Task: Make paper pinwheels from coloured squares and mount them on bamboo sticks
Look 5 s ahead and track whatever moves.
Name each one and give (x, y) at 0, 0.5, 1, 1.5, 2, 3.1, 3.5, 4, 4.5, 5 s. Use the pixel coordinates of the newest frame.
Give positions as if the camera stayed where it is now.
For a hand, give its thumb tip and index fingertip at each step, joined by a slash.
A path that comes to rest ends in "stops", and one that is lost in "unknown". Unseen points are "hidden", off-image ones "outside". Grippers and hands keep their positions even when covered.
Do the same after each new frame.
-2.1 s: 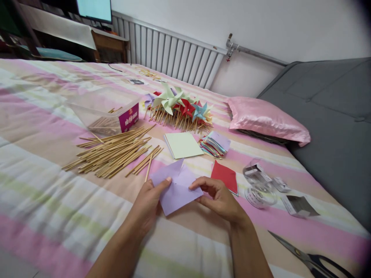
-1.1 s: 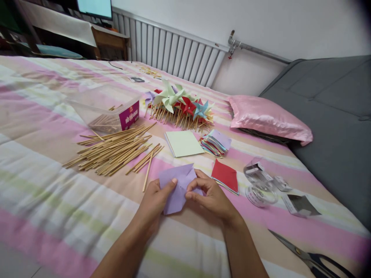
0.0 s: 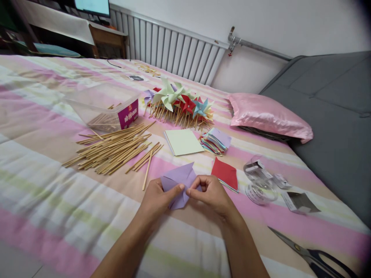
purple paper pinwheel: (180, 184) (179, 184) (179, 183) (183, 186) (183, 187) (180, 192) (181, 192) (181, 186) (183, 186) (182, 181)
left hand: (187, 186)/(182, 188) (186, 187)/(182, 181) (188, 185)/(183, 180) (188, 190)/(186, 182) (189, 188)/(185, 184) (188, 189)/(188, 183) (187, 189)/(185, 188) (188, 192)/(185, 182) (187, 193)/(188, 184) (185, 185)/(180, 177)
right hand: (187, 191)/(191, 193) (185, 191)/(189, 193) (186, 188)/(189, 191) (195, 175)/(197, 165) (197, 175)/(197, 174) (192, 187)/(187, 190) (192, 188)/(187, 192) (190, 192)/(192, 192) (186, 191)/(186, 192) (183, 185)/(185, 188)

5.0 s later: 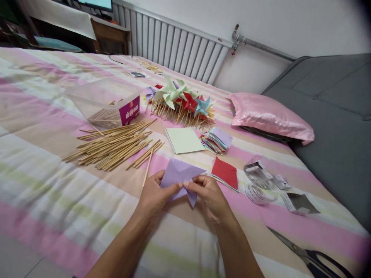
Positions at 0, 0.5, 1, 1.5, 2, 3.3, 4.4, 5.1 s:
purple paper pinwheel: (183, 179) (185, 190) (186, 194) (184, 193) (183, 192) (185, 192) (179, 176) (194, 200)
left hand: (186, 183)/(181, 175) (190, 197)/(186, 183) (188, 196)/(185, 182) (187, 195)/(185, 183) (187, 194)/(184, 184) (191, 198)/(186, 179) (183, 183)/(181, 183) (187, 208)/(186, 212)
right hand: (184, 183)/(186, 186) (191, 178)/(189, 175) (195, 180)/(191, 181) (195, 185)/(188, 188) (197, 186)/(187, 190) (191, 196)/(191, 201) (182, 181)/(180, 185) (193, 183)/(192, 173)

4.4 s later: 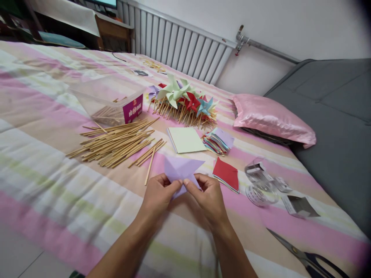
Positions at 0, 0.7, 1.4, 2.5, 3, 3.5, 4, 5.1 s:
purple paper pinwheel: (182, 175) (196, 199) (186, 193) (186, 190) (180, 178) stops
metal thumbtack: hidden hidden hidden hidden (210, 177) (208, 178) (207, 184) (197, 181)
left hand: (186, 181)/(184, 182) (189, 206)/(188, 211) (187, 195)/(191, 197) (191, 190)/(190, 193) (181, 181)/(182, 180) (183, 177)/(182, 179) (182, 178)/(179, 182) (180, 178)/(175, 183)
right hand: (185, 180)/(183, 184) (196, 182)/(194, 172) (194, 186)/(189, 188) (196, 186)/(188, 187) (226, 171)/(223, 166) (211, 180)/(207, 180) (210, 185)/(206, 183) (202, 181)/(196, 182)

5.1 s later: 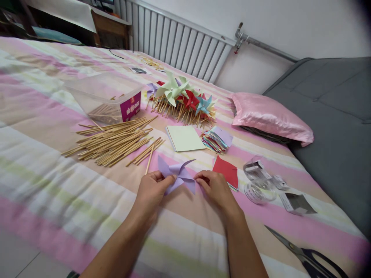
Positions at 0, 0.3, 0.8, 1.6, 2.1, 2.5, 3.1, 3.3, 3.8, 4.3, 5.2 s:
purple paper pinwheel: (177, 176) (178, 176) (178, 177) (178, 177) (178, 177) (179, 177) (181, 181) (181, 182) (181, 183) (182, 181) (178, 174)
metal thumbtack: (196, 179) (197, 179) (197, 178) (198, 180) (200, 180) (198, 183) (187, 183) (183, 183) (183, 184) (184, 184) hidden
left hand: (178, 176)/(173, 182) (179, 177)/(174, 182) (181, 177)/(177, 182) (182, 177)/(178, 181) (182, 177)/(178, 180) (181, 177)/(178, 181) (184, 185)/(180, 189) (185, 186)/(184, 186) (185, 184)/(180, 187) (184, 185)/(180, 187) (184, 180)/(185, 177)
right hand: (200, 180)/(194, 181) (201, 179)/(195, 180) (201, 178)/(194, 178) (202, 180)/(196, 180) (202, 179)/(198, 180) (202, 182)/(198, 184) (183, 186)/(181, 186) (184, 182)/(183, 183) (185, 184)/(184, 185) (184, 182)/(185, 186) (184, 179)/(187, 174)

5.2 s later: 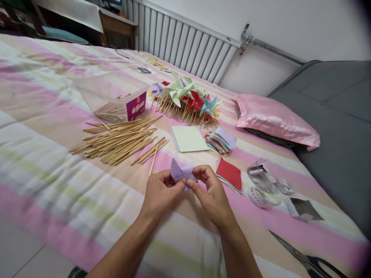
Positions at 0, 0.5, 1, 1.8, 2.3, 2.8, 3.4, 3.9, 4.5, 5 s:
purple paper pinwheel: (184, 175) (186, 176) (187, 176) (189, 177) (190, 179) (189, 177) (189, 178) (189, 179) (196, 183) (192, 186)
left hand: (189, 181)/(190, 177) (189, 184)/(189, 182) (190, 183)/(186, 187) (191, 184)/(186, 188) (191, 186)/(185, 193) (195, 184)/(193, 180) (193, 182)/(191, 179) (193, 184)/(195, 184) (148, 161)/(151, 157) (150, 170)/(156, 174)
right hand: (189, 180)/(192, 174) (189, 181)/(190, 175) (189, 181)/(194, 174) (190, 182)/(195, 175) (191, 183)/(195, 177) (192, 179)/(204, 173) (192, 183)/(196, 174) (191, 183)/(191, 178) (197, 183)/(197, 181) (193, 187)/(193, 184)

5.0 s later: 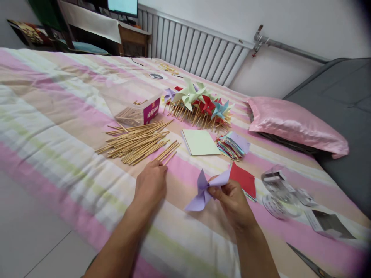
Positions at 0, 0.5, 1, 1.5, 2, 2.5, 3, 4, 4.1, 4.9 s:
purple paper pinwheel: (207, 188) (204, 189) (204, 189) (230, 186) (228, 185) (232, 186) (232, 185) (231, 186) (231, 185) (222, 156)
metal thumbtack: (208, 186) (205, 187) (205, 187) hidden hidden hidden hidden hidden hidden (222, 155)
bamboo stick: hidden hidden (156, 153) (199, 165) (202, 170) (204, 171) (203, 172) (204, 176) (205, 177) (198, 171)
left hand: (165, 170)/(170, 174) (145, 160)/(150, 158) (145, 161)/(147, 161) (182, 169)/(185, 169) (181, 168)/(185, 172) (182, 169)/(185, 176) (181, 169)/(184, 177) (183, 174)/(187, 182) (183, 176)/(187, 184) (193, 174)/(193, 184)
right hand: (208, 189)/(208, 186) (206, 190)/(206, 186) (206, 190)/(207, 186) (223, 185)/(225, 183) (225, 183)/(225, 178) (228, 183)/(228, 178) (227, 182)/(228, 179) (237, 183)/(229, 180) (238, 182)/(233, 180) (255, 166)/(245, 162)

